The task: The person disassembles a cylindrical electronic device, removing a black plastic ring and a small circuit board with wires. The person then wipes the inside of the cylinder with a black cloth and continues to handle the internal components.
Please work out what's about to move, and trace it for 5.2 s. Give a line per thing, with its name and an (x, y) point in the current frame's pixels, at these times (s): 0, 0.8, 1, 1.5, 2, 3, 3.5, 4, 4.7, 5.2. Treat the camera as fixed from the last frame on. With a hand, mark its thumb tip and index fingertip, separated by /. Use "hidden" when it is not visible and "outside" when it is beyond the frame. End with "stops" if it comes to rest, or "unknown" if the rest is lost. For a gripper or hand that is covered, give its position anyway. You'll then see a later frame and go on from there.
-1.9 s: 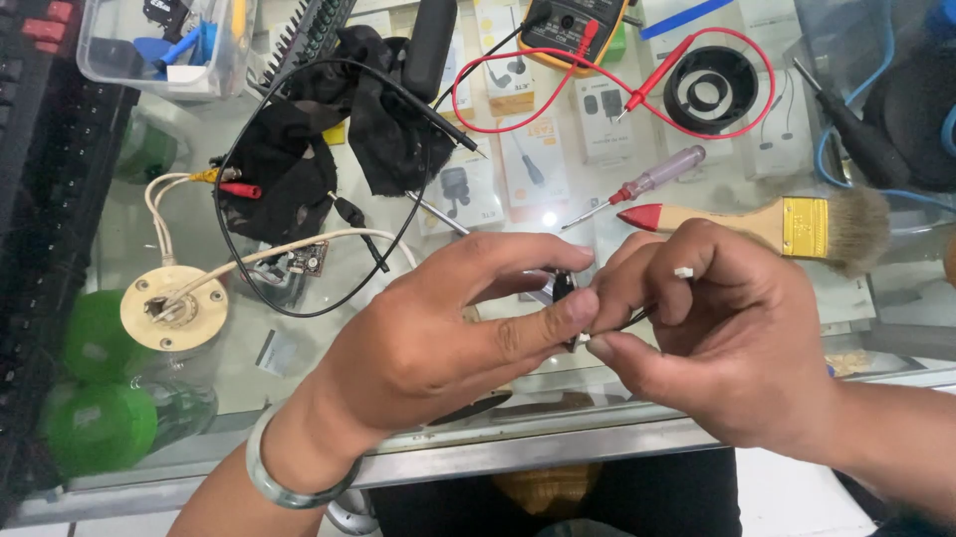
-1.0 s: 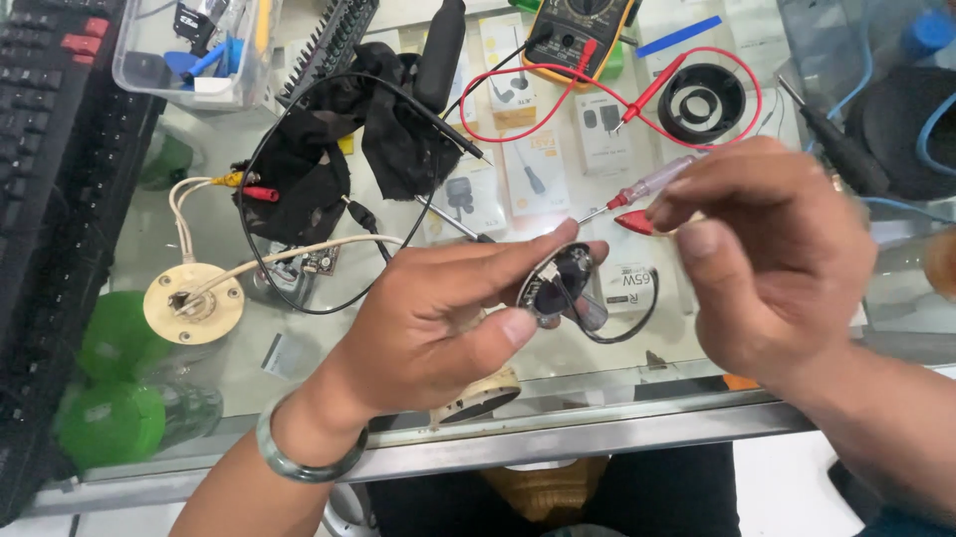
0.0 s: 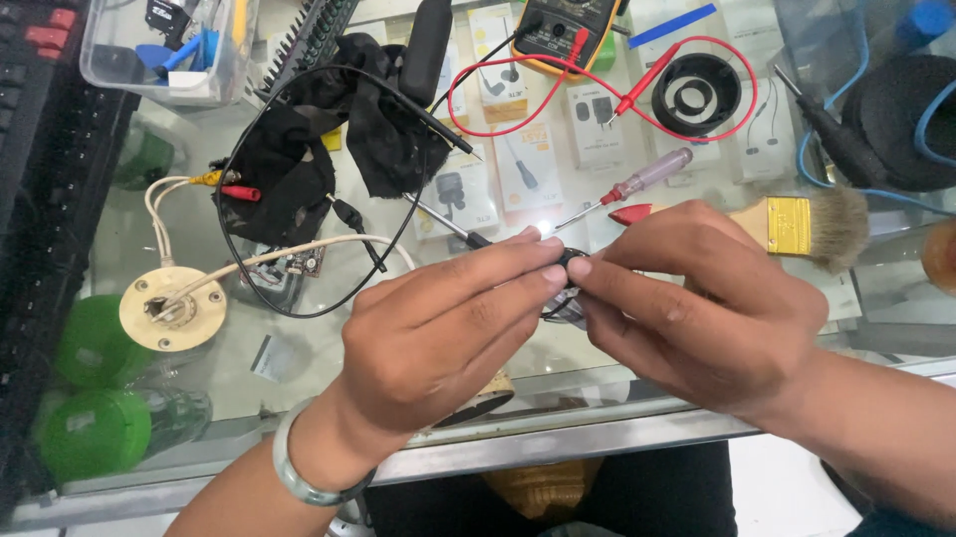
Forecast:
round black LED circuit board with wire: (569, 268) (547, 247) (544, 241) (549, 246) (543, 258) (533, 275) (519, 259) (522, 257) (523, 252) (516, 258)
left hand: (535, 288)/(557, 276) (529, 261)/(542, 243) (529, 262)/(541, 245) (531, 263)/(539, 243) (530, 263)/(540, 247) (522, 268)/(531, 255) (523, 230)/(514, 237) (518, 238)/(522, 222) (515, 226)/(530, 225) (505, 231)/(524, 231)
right hand: (587, 280)/(579, 269) (559, 246)/(555, 234) (558, 244)/(556, 235) (562, 247)/(564, 240) (554, 264)/(559, 256) (540, 263)/(539, 265) (524, 230)/(530, 236) (535, 234)/(533, 230) (534, 225)/(536, 230) (531, 231)/(527, 239)

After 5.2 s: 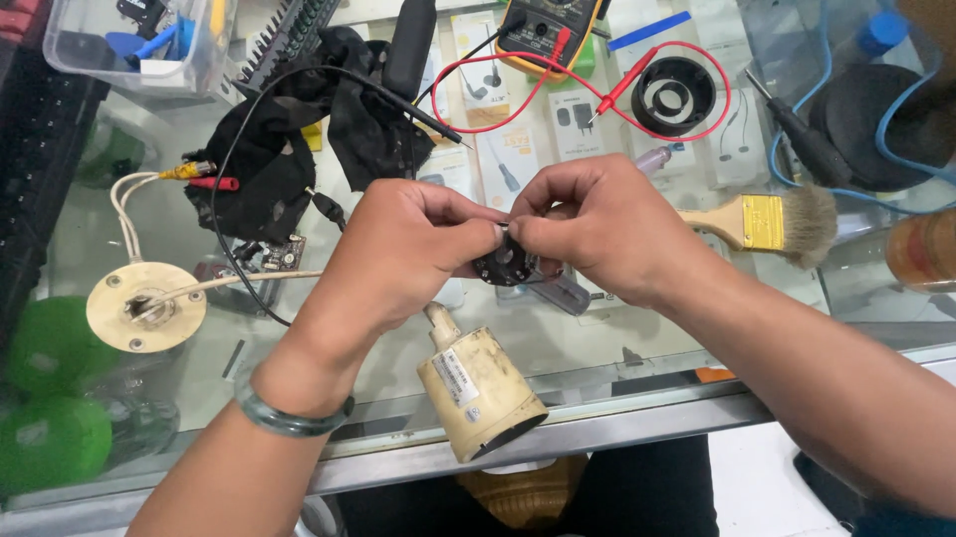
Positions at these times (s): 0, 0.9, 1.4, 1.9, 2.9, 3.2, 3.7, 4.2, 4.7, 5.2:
round black LED circuit board with wire: (503, 257) (475, 199) (502, 192) (510, 196) (517, 186) (536, 164) (513, 188) stops
cream cylindrical camera housing: (480, 392) (480, 392) (480, 392) (480, 392) (480, 392) (480, 392) (480, 392) (479, 386) (465, 258) (496, 208)
left hand: (493, 229)/(511, 230) (468, 171)/(484, 160) (490, 203)/(492, 160) (490, 205)/(497, 162) (494, 201)/(500, 159) (453, 177)/(458, 133) (470, 207)/(485, 174) (433, 454)/(516, 331) (453, 268)/(476, 178) (486, 238)/(489, 145)
right hand: (519, 229)/(515, 238) (521, 197)/(501, 168) (539, 184)/(523, 175) (551, 196)/(533, 194) (549, 196)/(539, 191) (548, 163)/(549, 151) (543, 165)/(526, 141) (646, 109)/(648, 119) (601, 140)/(590, 122) (510, 281)/(527, 145)

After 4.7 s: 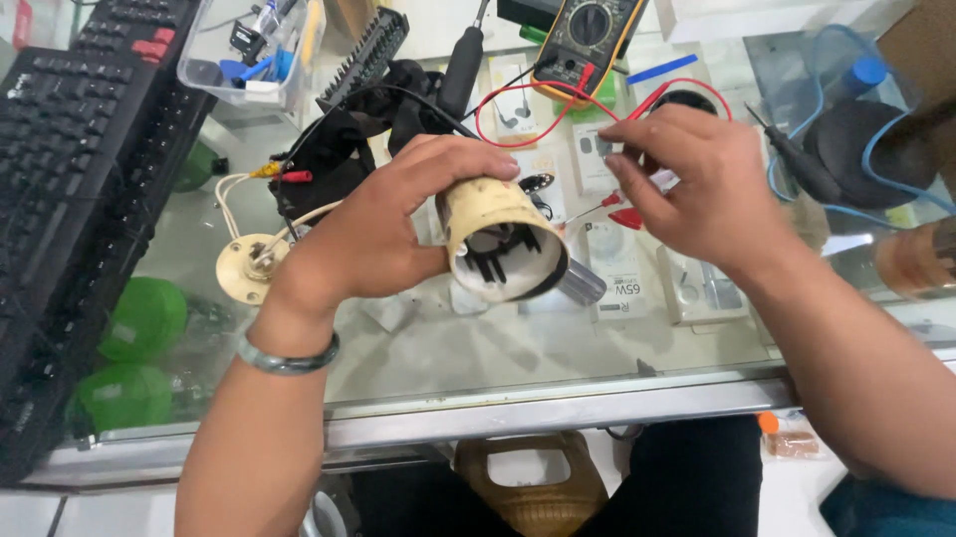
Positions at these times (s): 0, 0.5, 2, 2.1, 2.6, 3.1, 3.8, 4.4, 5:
cream cylindrical camera housing: (499, 239) (525, 206) (526, 219) (532, 219) (541, 221) (532, 216) (542, 218) (551, 217) (550, 216)
left hand: (488, 249)/(512, 173) (514, 234)/(521, 154) (483, 233)/(525, 161) (490, 231)/(525, 155) (497, 235)/(538, 167) (478, 223)/(525, 156) (508, 209)/(534, 162) (521, 207)/(548, 168) (532, 231)/(525, 165)
right hand: (615, 153)/(606, 138) (533, 270)/(553, 152) (555, 330)/(550, 251) (533, 315)/(540, 261) (505, 341)/(541, 241) (516, 314)/(539, 243) (541, 312)/(550, 256) (531, 306)/(543, 254) (568, 310)/(553, 267)

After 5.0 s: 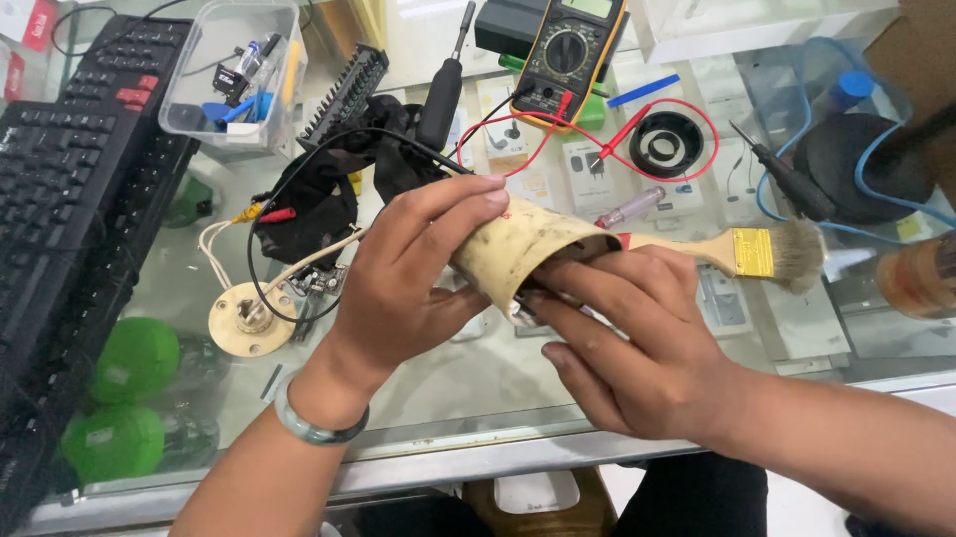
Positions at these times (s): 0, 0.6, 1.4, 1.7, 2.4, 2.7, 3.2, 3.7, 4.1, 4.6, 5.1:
cream cylindrical camera housing: (530, 251) (536, 270) (531, 245) (517, 265) (524, 284) (531, 281) (530, 295) (542, 301) (563, 189) (552, 184) (561, 198)
left hand: (512, 267)/(501, 201) (519, 276)/(516, 223) (504, 252)/(514, 198) (494, 265)/(491, 215) (507, 282)/(490, 234) (515, 291)/(496, 228) (512, 298)/(498, 244) (525, 316)/(504, 248) (477, 227)/(475, 194) (486, 221)/(478, 214) (506, 257)/(487, 182)
right hand: (552, 348)/(535, 302) (546, 357)/(547, 315) (537, 316)/(542, 273) (542, 358)/(537, 317) (561, 383)/(545, 371) (545, 372)/(591, 402) (581, 448)/(576, 440) (586, 444)/(570, 429) (630, 209)/(630, 158) (609, 193)/(596, 146) (618, 241)/(613, 230)

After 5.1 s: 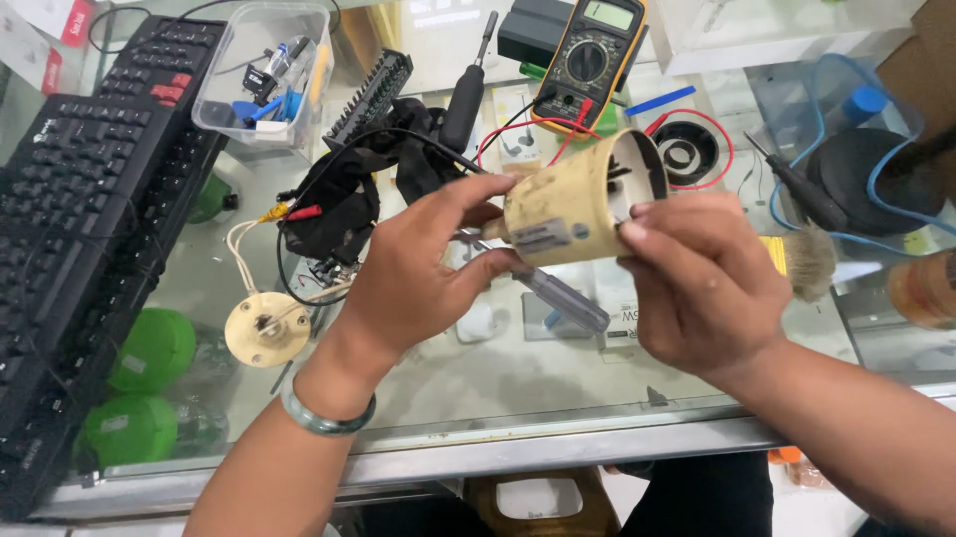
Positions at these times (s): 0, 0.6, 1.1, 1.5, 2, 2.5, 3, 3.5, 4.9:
cream cylindrical camera housing: (583, 201) (561, 303) (556, 308) (562, 308) (562, 301) (563, 295) (571, 296) (572, 303) (540, 300)
left hand: (526, 258)/(511, 184) (479, 256)/(534, 237) (481, 259)/(532, 246) (488, 262)/(530, 244) (479, 257)/(526, 239) (484, 254)/(517, 233) (485, 262)/(523, 230) (496, 264)/(524, 238) (506, 279)/(540, 211)
right hand: (638, 244)/(634, 233) (586, 439)/(566, 427) (598, 463)/(572, 444) (673, 436)/(651, 443) (742, 276)/(741, 248) (676, 274)/(566, 237) (696, 319)/(570, 232) (686, 330)/(572, 237) (579, 385)/(587, 253)

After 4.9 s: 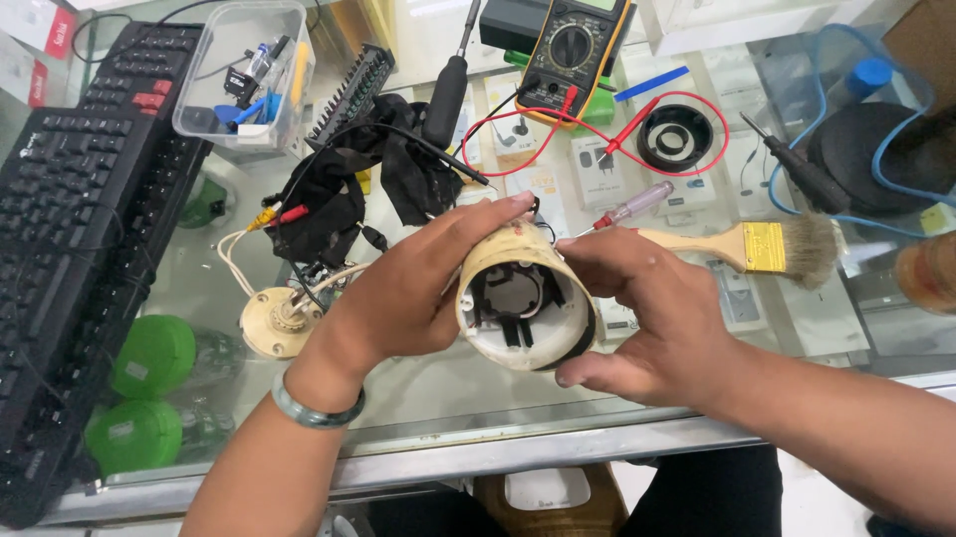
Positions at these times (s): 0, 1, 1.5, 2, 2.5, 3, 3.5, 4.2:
cream cylindrical camera housing: (524, 297) (533, 273) (534, 275) (533, 270) (535, 266) (539, 268) (547, 271) (534, 254)
left hand: (490, 276)/(521, 205) (515, 277)/(515, 205) (530, 287)/(524, 211) (521, 280)/(519, 206) (526, 276)/(517, 202) (530, 275)/(532, 208) (516, 270)/(534, 212) (514, 257)/(510, 190)
right hand: (566, 384)/(572, 247) (532, 323)/(563, 257) (541, 322)/(573, 253) (533, 323)/(572, 250) (540, 309)/(580, 256) (549, 331)/(582, 249) (556, 341)/(592, 258) (591, 254)/(604, 238)

